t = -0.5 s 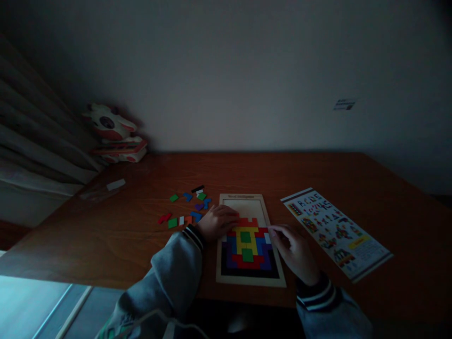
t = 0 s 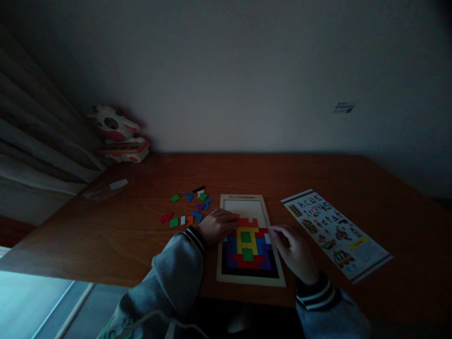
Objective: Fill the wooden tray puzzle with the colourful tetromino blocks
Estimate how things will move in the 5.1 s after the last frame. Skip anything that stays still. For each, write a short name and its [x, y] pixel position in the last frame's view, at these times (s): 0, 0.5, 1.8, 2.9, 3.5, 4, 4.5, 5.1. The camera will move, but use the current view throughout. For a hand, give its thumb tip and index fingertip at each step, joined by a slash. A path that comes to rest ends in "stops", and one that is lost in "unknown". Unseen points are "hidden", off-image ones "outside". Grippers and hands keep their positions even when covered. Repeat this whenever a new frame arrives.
orange tetromino block: hidden hidden [246, 234] [251, 218] [252, 220] stops
left hand: [235, 229]/[241, 226] [232, 225]/[238, 219] [248, 244]/[257, 225] [251, 242]/[253, 233] [246, 236]/[249, 231] [241, 236]/[244, 231] [195, 229]/[199, 224] [195, 236]/[199, 229]
right hand: [273, 233]/[268, 230] [272, 233]/[268, 230] [254, 228]/[250, 218] [251, 212]/[251, 213] [258, 221]/[252, 217] [258, 226]/[252, 219] [271, 229]/[266, 219] [268, 232]/[266, 217]

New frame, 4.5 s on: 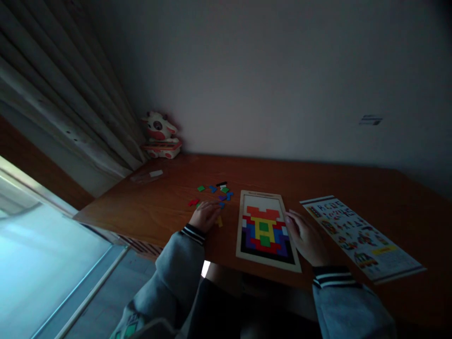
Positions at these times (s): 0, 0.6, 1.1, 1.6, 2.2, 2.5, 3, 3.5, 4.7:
green square block: [225, 190] [225, 190] [225, 190] [225, 190] [225, 190] [225, 190] [225, 195] [225, 200] [220, 202]
yellow T-shaped block: [219, 221] [219, 221] [219, 221] [219, 221] [219, 207] [220, 202] [218, 206] [216, 211] [216, 211]
left hand: [220, 211]/[223, 208] [219, 218]/[222, 213] [220, 219]/[220, 209] [218, 217]/[214, 204] [224, 212]/[214, 190] [229, 206]/[222, 185] [228, 202]/[231, 196] [222, 201]/[210, 187] [217, 212]/[215, 192]
right hand: [289, 221]/[285, 214] [286, 224]/[284, 212] [287, 225]/[284, 213] [288, 226]/[285, 215] [291, 236]/[288, 220] [294, 236]/[289, 221] unknown

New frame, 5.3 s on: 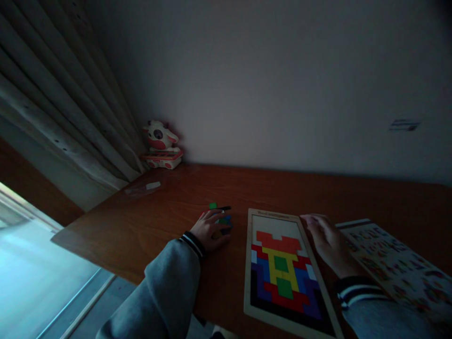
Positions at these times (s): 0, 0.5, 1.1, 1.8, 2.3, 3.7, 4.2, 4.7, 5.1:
blue tetromino block: [229, 220] [229, 220] [228, 221] [322, 222] [316, 228] [304, 241] [303, 238] [304, 241] [304, 243]
blue tetromino block: hidden hidden [209, 218] [211, 215] hidden [251, 234] [253, 232] [255, 238] [255, 239]
left hand: [228, 236]/[230, 227] [216, 221]/[221, 215] [214, 220]/[215, 212] [214, 218]/[215, 211] [209, 211]/[212, 204] [251, 225]/[255, 220] [256, 237]/[258, 230] [261, 242]/[264, 235] [261, 242]/[264, 237]
right hand: [310, 220]/[303, 218] [242, 229]/[238, 225] [229, 228]/[230, 219] [320, 223]/[317, 211] [318, 227]/[313, 219] [302, 241]/[298, 231] [302, 242]/[297, 234] [301, 243]/[298, 239] [300, 244]/[298, 240]

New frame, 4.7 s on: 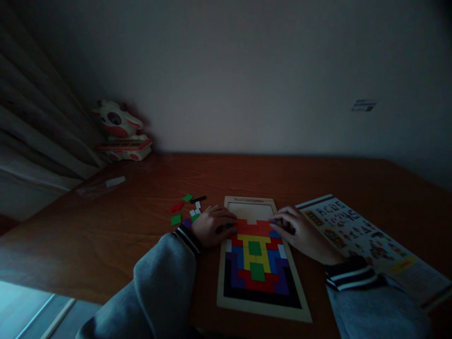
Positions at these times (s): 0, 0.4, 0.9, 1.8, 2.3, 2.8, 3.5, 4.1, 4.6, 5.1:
green square block: [188, 198] [188, 198] [188, 198] [188, 198] [188, 198] [188, 198] [188, 198] [194, 205] [205, 203] [241, 211]
green square block: [196, 218] [196, 218] [196, 218] [196, 218] [196, 218] [195, 221] hidden hidden hidden [227, 215]
left hand: [235, 231]/[238, 223] [235, 231]/[238, 225] [242, 239]/[248, 230] [215, 227]/[206, 200] [205, 232]/[205, 203] [202, 234]/[202, 211] [193, 210]/[194, 202] [195, 210]/[196, 205] [204, 209]/[206, 197] [242, 219]/[245, 205]
right hand: [273, 226]/[270, 223] [272, 227]/[271, 223] [266, 229]/[259, 222] [277, 216]/[274, 213] [277, 216]/[274, 213] [278, 218]/[275, 214] [277, 219]/[274, 214] [276, 218]/[272, 214] [273, 215]/[270, 210] [246, 209]/[239, 204]

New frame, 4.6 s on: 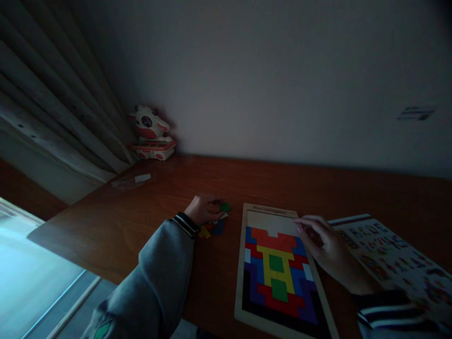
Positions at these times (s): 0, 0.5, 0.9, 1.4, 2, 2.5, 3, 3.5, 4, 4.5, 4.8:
green square block: [225, 207] [265, 220] [298, 213] [291, 220] stops
green square block: hidden [248, 223] [251, 209] [253, 215] stops
green square block: [198, 220] [198, 220] [198, 220] [198, 220] [198, 220] [197, 222] [196, 224] [197, 227] [220, 220] [272, 222] [269, 227]
left hand: [223, 213]/[226, 201] [264, 228]/[268, 215] [250, 214]/[253, 207] [251, 218]/[256, 218] [250, 221]/[255, 217] [225, 205]/[231, 200] [195, 222]/[202, 217] [194, 232]/[200, 221] [218, 226]/[218, 216] [266, 228]/[267, 221] [260, 229]/[262, 226]
right hand: [299, 229]/[294, 223] [270, 219]/[261, 213] [299, 213]/[294, 208] [291, 223]/[286, 217] [294, 218]/[291, 216] [303, 217]/[299, 214] [312, 218]/[308, 213] [312, 219]/[308, 213] [299, 222]/[294, 216] [276, 219]/[271, 215] [272, 225]/[270, 223]

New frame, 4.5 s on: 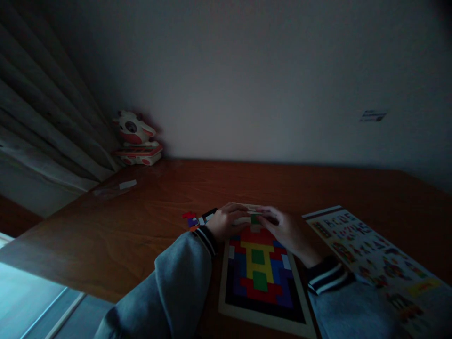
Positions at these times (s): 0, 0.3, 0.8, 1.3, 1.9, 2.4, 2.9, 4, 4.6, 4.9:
yellow T-shaped block: [191, 246] [191, 246] [191, 246] [191, 246] [191, 246] [193, 237] [222, 244] [271, 210] [274, 210] [273, 207]
left hand: [250, 225]/[251, 218] [245, 227]/[247, 224] [245, 228]/[246, 227] [226, 211]/[231, 208] [206, 243]/[207, 220] [208, 233]/[210, 225] [240, 243]/[241, 229] [214, 222]/[216, 211] [196, 245]/[197, 225] [197, 246]/[200, 240]
right hand: [258, 216]/[254, 212] [256, 222]/[254, 221] [256, 227]/[254, 225] [273, 213]/[270, 212] [278, 213]/[275, 211] [277, 213]/[275, 211] [245, 236]/[241, 230] [275, 213]/[275, 210] [274, 213]/[275, 209] [277, 210]/[278, 206]

